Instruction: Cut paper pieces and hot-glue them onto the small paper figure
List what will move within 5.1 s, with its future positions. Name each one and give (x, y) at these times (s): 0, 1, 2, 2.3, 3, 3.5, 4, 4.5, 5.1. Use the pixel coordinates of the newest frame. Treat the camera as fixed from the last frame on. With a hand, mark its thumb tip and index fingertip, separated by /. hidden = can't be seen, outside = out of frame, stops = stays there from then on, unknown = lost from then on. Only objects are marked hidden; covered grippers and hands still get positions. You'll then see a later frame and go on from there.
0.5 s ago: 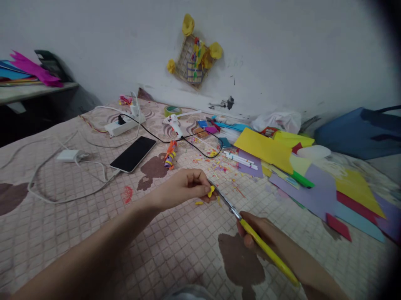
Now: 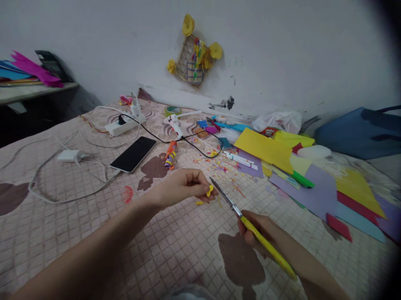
small yellow paper cutout: (210, 190) (213, 185) (211, 180) (211, 182) (210, 185) stops
left hand: (213, 191)/(209, 192) (217, 186)/(211, 188) (211, 184)/(209, 184) (212, 183)/(208, 186) (211, 187)/(206, 188) stops

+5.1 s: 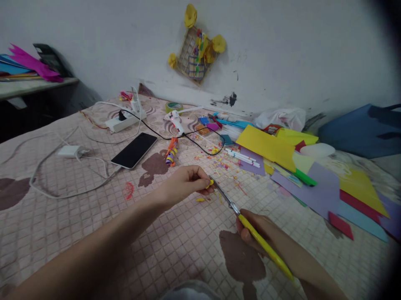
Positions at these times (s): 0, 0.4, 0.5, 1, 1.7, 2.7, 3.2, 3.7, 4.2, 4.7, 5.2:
scissors with yellow and red handles: (241, 217) (240, 217) (240, 216) (244, 214) (240, 216) (258, 193) stops
small yellow paper cutout: (211, 182) (211, 182) (211, 182) (211, 180) (211, 181) (192, 189) (192, 193) (192, 193) (192, 193) hidden hidden
left hand: (214, 183)/(209, 185) (214, 183)/(209, 185) (214, 183)/(209, 185) (214, 182)/(209, 185) (213, 182)/(209, 184) (189, 190)/(189, 190) (181, 182)/(185, 185) (194, 179)/(200, 177) (187, 186)/(189, 188) (200, 194)/(198, 194) (193, 193)/(196, 196)
right hand: (238, 229)/(242, 239) (237, 229)/(244, 238) (238, 229)/(244, 238) (238, 224)/(244, 234) (237, 227)/(242, 237) (264, 195)/(266, 191) unknown

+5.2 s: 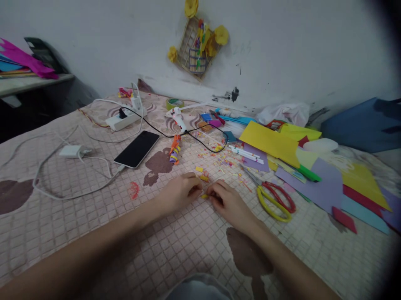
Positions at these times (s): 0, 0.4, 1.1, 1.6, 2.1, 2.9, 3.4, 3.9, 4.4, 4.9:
small yellow paper cutout: hidden hidden hidden hidden hidden (198, 190) (205, 184) (208, 189) stops
small yellow paper cutout: (204, 197) (205, 194) (207, 191) (206, 192) (206, 192) (202, 208) stops
left hand: (199, 191)/(202, 195) (203, 191)/(206, 194) (211, 195)/(210, 192) (208, 189)/(208, 187) (205, 190)/(207, 186) (192, 190)/(197, 191) (197, 186)/(200, 189) (201, 191)/(205, 194) (201, 192)/(205, 194) (204, 192)/(207, 192)
right hand: (214, 198)/(208, 198) (213, 196)/(208, 197) (212, 193)/(212, 195) (211, 188)/(211, 196) (211, 191)/(211, 196) (213, 194)/(211, 199) (208, 190)/(209, 194) stops

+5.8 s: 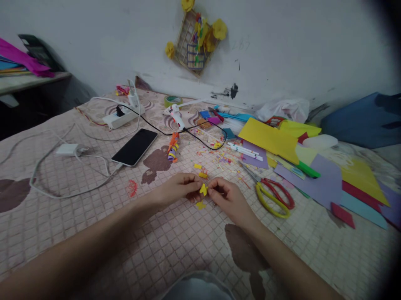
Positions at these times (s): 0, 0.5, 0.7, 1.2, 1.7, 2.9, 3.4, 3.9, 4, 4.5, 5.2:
white hot glue gun: (176, 115) (176, 115) (176, 115) (176, 115) (176, 115) (175, 103) (199, 107) (225, 112) (231, 120) (230, 135) (228, 138)
small multicolored paper figure: (174, 147) (174, 147) (174, 147) (174, 147) (174, 147) (174, 147) (174, 147) (172, 147) (172, 155) (167, 155) (167, 153)
small yellow paper cutout: (204, 189) (204, 188) (205, 190) (203, 190) (202, 185) (161, 162) (168, 176) stops
left hand: (205, 185)/(204, 194) (206, 189)/(204, 192) (208, 194)/(207, 191) (203, 191)/(204, 182) (204, 186)/(199, 188) (159, 157)/(158, 162) (171, 157)/(166, 156) (169, 154)/(166, 151) (168, 160)/(167, 157) (164, 161)/(166, 157) (163, 157)/(164, 159)
right hand: (209, 191)/(208, 195) (208, 191)/(208, 194) (207, 190)/(209, 192) (206, 192)/(206, 195) (207, 188)/(207, 194) (176, 113)/(180, 116) (199, 118)/(203, 125) (220, 129)/(224, 139) (224, 139)/(227, 148) (226, 154)/(228, 161) (224, 155)/(226, 163)

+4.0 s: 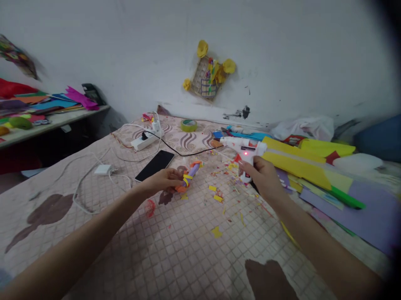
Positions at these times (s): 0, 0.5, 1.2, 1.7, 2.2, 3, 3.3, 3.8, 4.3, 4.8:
white hot glue gun: (246, 148) (246, 163) (243, 165) (243, 166) (243, 166) (240, 168) (234, 172) (222, 175) (225, 179) (225, 179)
small yellow paper cutout: (184, 197) (184, 197) (184, 197) (184, 197) (184, 197) (185, 188) (181, 174) (184, 174) (188, 177) (191, 179)
left hand: (185, 181)/(183, 177) (181, 182)/(182, 177) (181, 179)/(181, 180) (186, 194)/(185, 197) unknown
right hand: (240, 163)/(243, 172) (242, 177)/(245, 185) (240, 179)/(243, 186) (240, 179)/(243, 186) (240, 179)/(242, 186) (239, 181)/(242, 190) (235, 186)/(240, 195) (224, 189)/(231, 196) (227, 190)/(237, 206) (226, 190)/(238, 207)

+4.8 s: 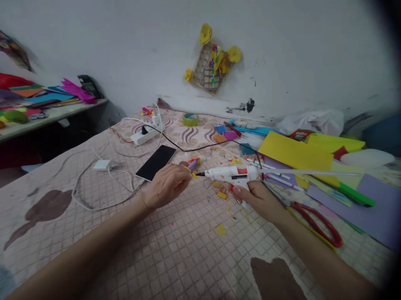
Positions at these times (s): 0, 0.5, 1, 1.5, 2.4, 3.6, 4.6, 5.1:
white hot glue gun: (234, 175) (234, 177) (244, 168) (246, 167) (247, 167) (250, 164) (245, 181) (244, 178)
small yellow paper cutout: (194, 175) (193, 175) (186, 164) (189, 162) (188, 168) stops
small yellow paper cutout: (221, 229) (221, 229) (221, 229) (221, 229) (221, 229) (221, 229) (200, 196) (195, 185)
left hand: (187, 181)/(190, 181) (187, 180)/(190, 180) (185, 167)/(185, 154) (185, 165)/(190, 157) (187, 165)/(190, 158) (214, 218)/(214, 217) (195, 195)/(199, 197) (195, 188)/(198, 186)
right hand: (232, 187)/(243, 204) (232, 189)/(244, 204) (242, 179)/(246, 197) (244, 178)/(248, 197) (244, 179)/(249, 198) (249, 175)/(251, 190) (250, 195)/(252, 208) (245, 191)/(254, 209)

